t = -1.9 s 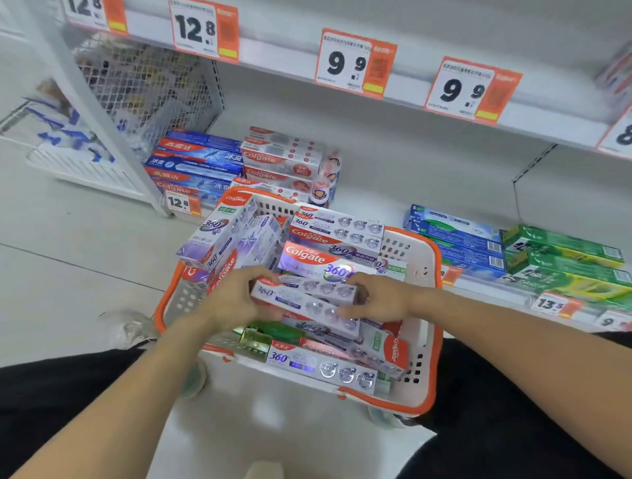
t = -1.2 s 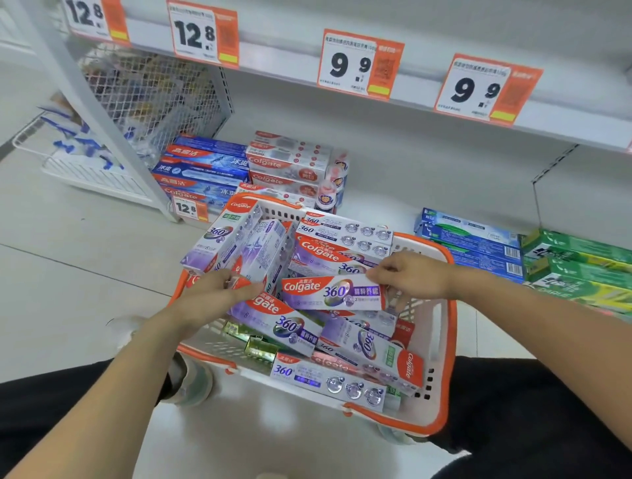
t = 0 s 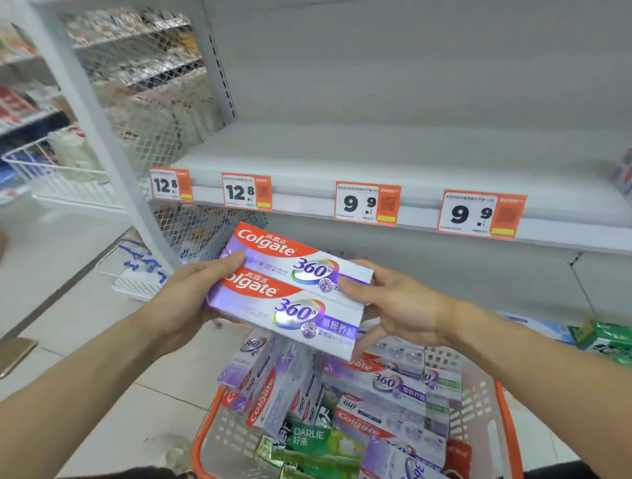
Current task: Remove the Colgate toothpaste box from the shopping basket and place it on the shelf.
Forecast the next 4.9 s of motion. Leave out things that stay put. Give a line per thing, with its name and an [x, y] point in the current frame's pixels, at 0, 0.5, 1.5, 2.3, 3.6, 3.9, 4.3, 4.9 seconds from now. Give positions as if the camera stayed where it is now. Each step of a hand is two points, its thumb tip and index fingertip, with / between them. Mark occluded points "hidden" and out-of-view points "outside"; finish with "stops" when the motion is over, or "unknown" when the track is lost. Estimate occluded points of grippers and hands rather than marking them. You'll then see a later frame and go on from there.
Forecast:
purple Colgate 360 toothpaste box: [298, 262] [266, 211] [172, 162] [121, 157] [192, 163] [183, 163] stops
purple Colgate 360 toothpaste box: [284, 310] [263, 262] [173, 249] [190, 200] [194, 146] stops
purple Colgate 360 toothpaste box: [375, 377] [375, 377] [375, 377] [375, 377] [375, 377] [375, 377] [381, 377] [369, 390]
left hand: [247, 258]/[259, 279] [203, 212]/[221, 235] [119, 209]/[132, 230] [101, 176]/[125, 187] [184, 163]/[178, 140] [241, 199]/[245, 197] [354, 381]/[347, 343] [347, 405]/[336, 387]
right hand: [340, 286]/[329, 272] [320, 233]/[314, 207] [211, 170]/[208, 147] [213, 191]/[204, 180] [200, 137]/[200, 136] [287, 259]/[275, 258] [423, 382]/[418, 347] [409, 420]/[422, 396]

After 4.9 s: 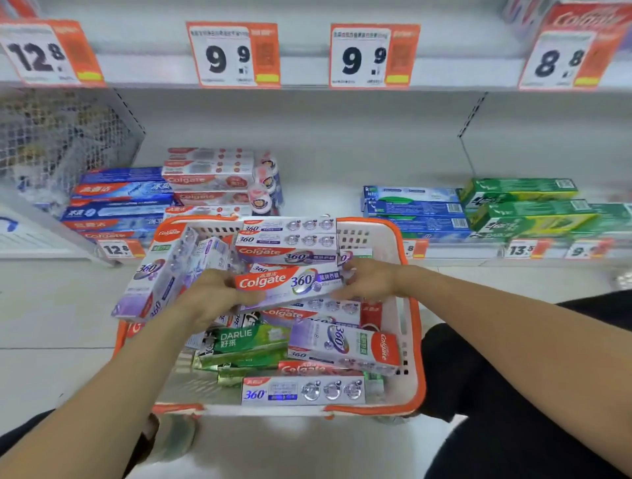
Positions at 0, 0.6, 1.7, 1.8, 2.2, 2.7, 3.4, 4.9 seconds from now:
purple Colgate 360 toothpaste box: [289, 282] [205, 282] [173, 217] [146, 196] outside outside outside outside
purple Colgate 360 toothpaste box: [286, 247] [286, 252] [206, 163] [181, 140] outside outside outside outside
left hand: [267, 300]/[255, 288] [190, 259]/[190, 259] [99, 153]/[140, 158] [70, 140]/[115, 153] outside outside outside outside
right hand: [328, 297]/[340, 275] [313, 261]/[315, 233] [268, 196]/[259, 173] [242, 172]/[241, 148] outside outside outside outside

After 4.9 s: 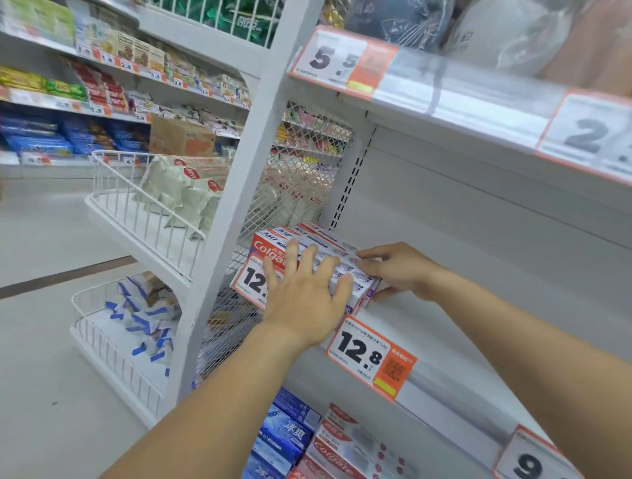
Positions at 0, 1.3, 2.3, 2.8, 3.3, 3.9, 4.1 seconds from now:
left hand: [344, 272]/[340, 256] [347, 273]/[337, 252] outside unknown
right hand: [356, 262]/[355, 256] [386, 255]/[385, 247] outside outside outside outside outside

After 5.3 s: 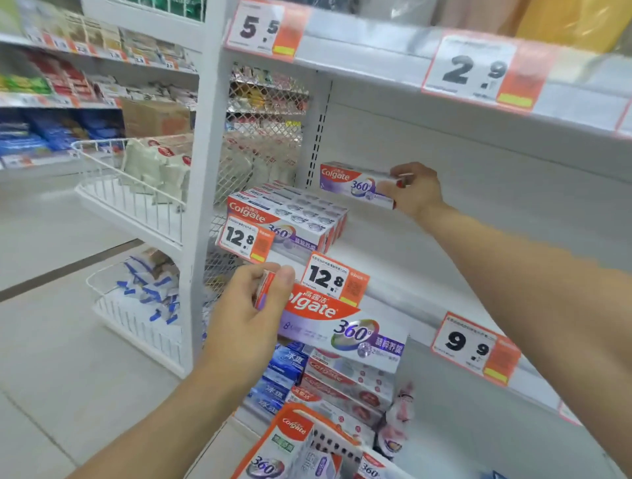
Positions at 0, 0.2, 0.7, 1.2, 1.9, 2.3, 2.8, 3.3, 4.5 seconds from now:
purple Colgate 360 toothpaste box: [359, 186] [332, 194] [312, 194] [307, 193] [309, 192] [309, 192] [309, 192] hidden hidden
purple Colgate 360 toothpaste box: [336, 326] [331, 312] [334, 317] [322, 323] [324, 270] [335, 173] [318, 179] [320, 181] hidden
left hand: [285, 268]/[285, 269] [280, 257]/[282, 259] [286, 263]/[288, 266] [276, 268]/[276, 267] [260, 215]/[268, 218] [306, 245]/[303, 212] [308, 247]/[303, 216] [309, 249]/[304, 215] outside
right hand: [380, 186]/[390, 175] [354, 186]/[359, 179] [349, 213]/[346, 207] [334, 207]/[337, 205] [375, 290]/[356, 258] [360, 179]/[363, 167] [340, 202]/[338, 176] [345, 202]/[343, 175] outside

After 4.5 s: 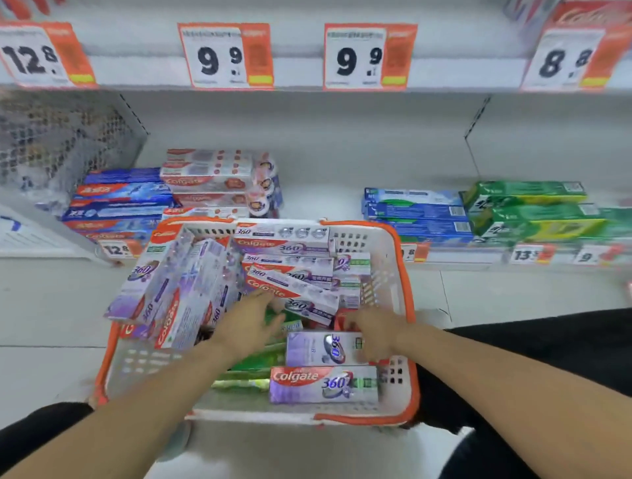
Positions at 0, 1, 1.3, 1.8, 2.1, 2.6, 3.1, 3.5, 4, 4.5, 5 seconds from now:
Colgate 360 toothpaste box with green label: [334, 349] [305, 338] [313, 350] [318, 345] [324, 372] [329, 380] [327, 372] [308, 277] [223, 139] outside [136, 9]
Colgate 360 toothpaste box with green label: [324, 384] [324, 384] [324, 384] [324, 384] [324, 384] [329, 403] [319, 353] [304, 259] [146, 139] outside outside
left hand: [286, 317]/[280, 312] [271, 351]/[273, 331] [294, 358]/[289, 347] [295, 378]/[299, 338] [297, 395]/[297, 358] [287, 383]/[288, 369] [290, 406]/[293, 352] [257, 298]/[253, 265] [43, 84]/[90, 111] [27, 62]/outside [60, 47]/outside
right hand: [360, 357]/[349, 331] [353, 342]/[338, 315] [352, 338]/[335, 307] [349, 343]/[340, 327] [362, 364]/[350, 352] [361, 385]/[353, 359] [367, 377]/[346, 340] [346, 285]/[328, 246] [217, 158]/[236, 141] outside [129, 14]/outside

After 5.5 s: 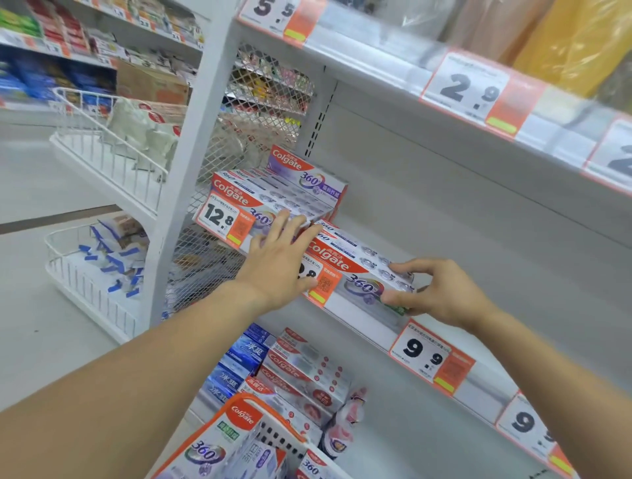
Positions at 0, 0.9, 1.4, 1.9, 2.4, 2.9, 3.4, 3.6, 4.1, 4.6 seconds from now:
purple Colgate 360 toothpaste box: outside outside outside outside outside outside outside outside outside [312, 458]
purple Colgate 360 toothpaste box: outside outside outside outside outside outside outside outside [367, 478] [380, 418]
left hand: [319, 276]/[317, 219] [363, 305]/[359, 295] outside outside outside outside outside outside outside/[300, 408] [316, 370]/[300, 364]
right hand: [382, 295]/[390, 270] [403, 346]/[403, 337] outside outside outside outside outside outside outside [442, 462]/[416, 429]

